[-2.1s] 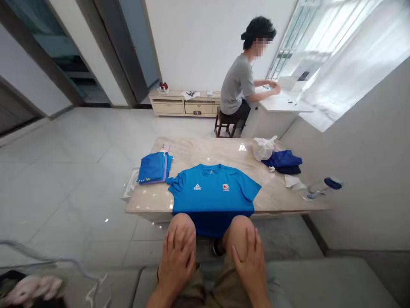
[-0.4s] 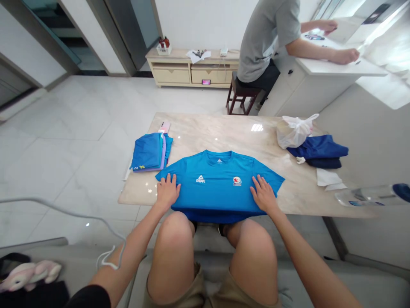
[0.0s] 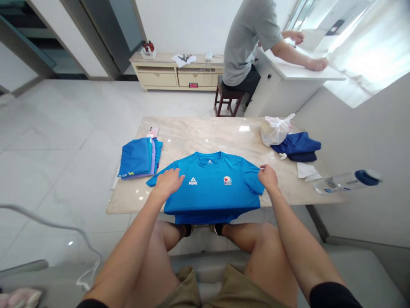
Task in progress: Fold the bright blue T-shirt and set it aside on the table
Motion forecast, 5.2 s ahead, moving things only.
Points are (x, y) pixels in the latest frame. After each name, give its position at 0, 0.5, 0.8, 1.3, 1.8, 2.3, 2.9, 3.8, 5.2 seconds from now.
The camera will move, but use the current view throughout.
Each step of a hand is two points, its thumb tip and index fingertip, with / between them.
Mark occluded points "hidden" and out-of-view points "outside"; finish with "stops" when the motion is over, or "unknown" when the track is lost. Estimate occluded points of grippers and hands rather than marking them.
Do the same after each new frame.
left hand: (183, 176)/(179, 173) (188, 171)/(183, 169) (189, 177)/(184, 175) (186, 177)/(182, 175) (178, 179)/(174, 179) (163, 180)/(153, 176) (162, 183)/(158, 185) (178, 166)/(178, 166) (192, 177)/(194, 172)
right hand: (261, 171)/(261, 168) (263, 175)/(266, 178) (262, 173)/(264, 177) (248, 167)/(254, 161) (243, 169)/(239, 167) (223, 178)/(226, 168) (226, 172)/(229, 158) (231, 167)/(228, 163) (231, 175)/(228, 174)

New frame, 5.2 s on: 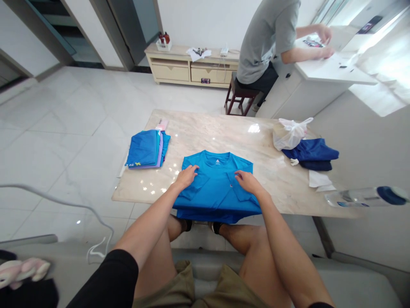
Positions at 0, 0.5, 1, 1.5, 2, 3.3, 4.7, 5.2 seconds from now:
bright blue T-shirt: (217, 186) (217, 187) (216, 186) (213, 189) (213, 188) (214, 175) (209, 154) (209, 154)
left hand: (196, 174)/(199, 169) (198, 168)/(199, 169) (194, 169)/(200, 161) (192, 189)/(194, 169) (184, 173)/(182, 157) (184, 134)/(183, 130) (184, 168)/(186, 166) (192, 179)/(194, 172)
right hand: (236, 176)/(233, 174) (235, 176)/(234, 175) (241, 175)/(236, 173) (233, 183)/(233, 175) (244, 172)/(246, 161) (246, 132)/(249, 130) (238, 167)/(237, 167) (221, 179)/(216, 171)

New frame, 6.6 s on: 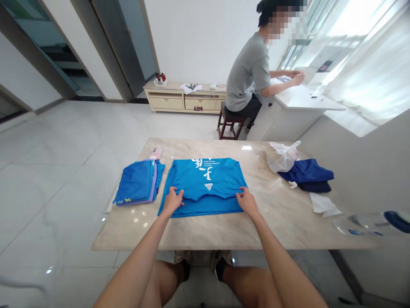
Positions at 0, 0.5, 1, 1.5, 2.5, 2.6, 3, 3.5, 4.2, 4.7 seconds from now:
bright blue T-shirt: (206, 185) (205, 184) (206, 185) (207, 186) (217, 199) (216, 201) (211, 199) (209, 200) (209, 198) (208, 196)
left hand: (182, 190)/(178, 189) (191, 192)/(192, 195) (190, 197)/(189, 201) (181, 196)/(180, 190) (208, 226)/(201, 211) (204, 221)/(198, 209) (188, 208)/(187, 201) (226, 251)/(225, 238) (221, 247)/(229, 241) (226, 243)/(230, 242)
right hand: (239, 193)/(239, 189) (232, 193)/(230, 192) (232, 198)/(231, 202) (236, 201)/(233, 194) unknown

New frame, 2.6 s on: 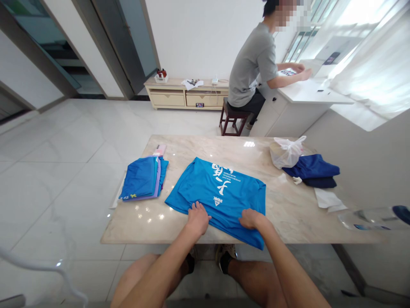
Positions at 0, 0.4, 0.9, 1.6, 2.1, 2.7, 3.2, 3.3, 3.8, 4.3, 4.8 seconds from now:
bright blue T-shirt: (220, 197) (215, 194) (213, 195) (213, 193) (212, 192) (215, 195) (217, 207) (217, 207) (212, 205) (212, 210) (212, 210)
left hand: (208, 216)/(202, 205) (192, 203)/(191, 196) (231, 245)/(230, 232) (225, 241)/(234, 235) (231, 237)/(235, 236) (235, 238)/(238, 241) (219, 222)/(218, 224) (207, 217)/(205, 219) (196, 204)/(187, 201) (183, 210)/(185, 201) (186, 213)/(186, 203)

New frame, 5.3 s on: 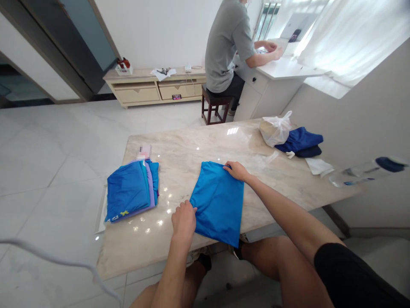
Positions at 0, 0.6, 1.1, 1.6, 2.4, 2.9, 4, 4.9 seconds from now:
bright blue T-shirt: (218, 201) (220, 198) (220, 203) (219, 197) (218, 199) (222, 174) (223, 194) (211, 208)
left hand: (194, 208)/(189, 208) (195, 202)/(191, 201) (189, 201)/(187, 203) (190, 203)/(189, 204) unknown
right hand: (224, 166)/(224, 168) (241, 171)/(244, 173) (236, 186)/(243, 190) (233, 183)/(236, 186) (230, 186)/(239, 190) (244, 157)/(240, 162) (247, 158)/(244, 162) (225, 204)/(234, 199)

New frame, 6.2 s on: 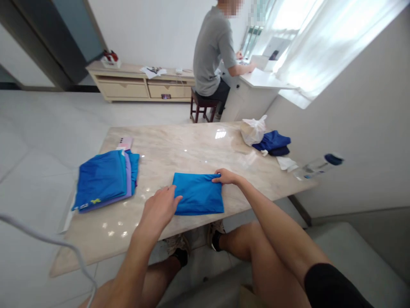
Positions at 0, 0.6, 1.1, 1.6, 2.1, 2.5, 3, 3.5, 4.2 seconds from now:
bright blue T-shirt: (199, 192) (262, 181) (267, 175) (269, 178) stops
left hand: (180, 196)/(177, 193) (201, 193)/(198, 186) (197, 191)/(193, 186) (185, 190)/(182, 187) (179, 196)/(175, 195) (188, 203)/(185, 201) (191, 201)/(189, 200) (183, 195)/(183, 195) (188, 199)/(187, 200)
right hand: (211, 183)/(216, 180) (259, 187)/(260, 177) (260, 179)/(263, 171) (218, 178)/(221, 173) (194, 188)/(199, 184) (202, 184)/(206, 183) (200, 197)/(201, 192) (195, 204)/(197, 197) (195, 204)/(198, 198)

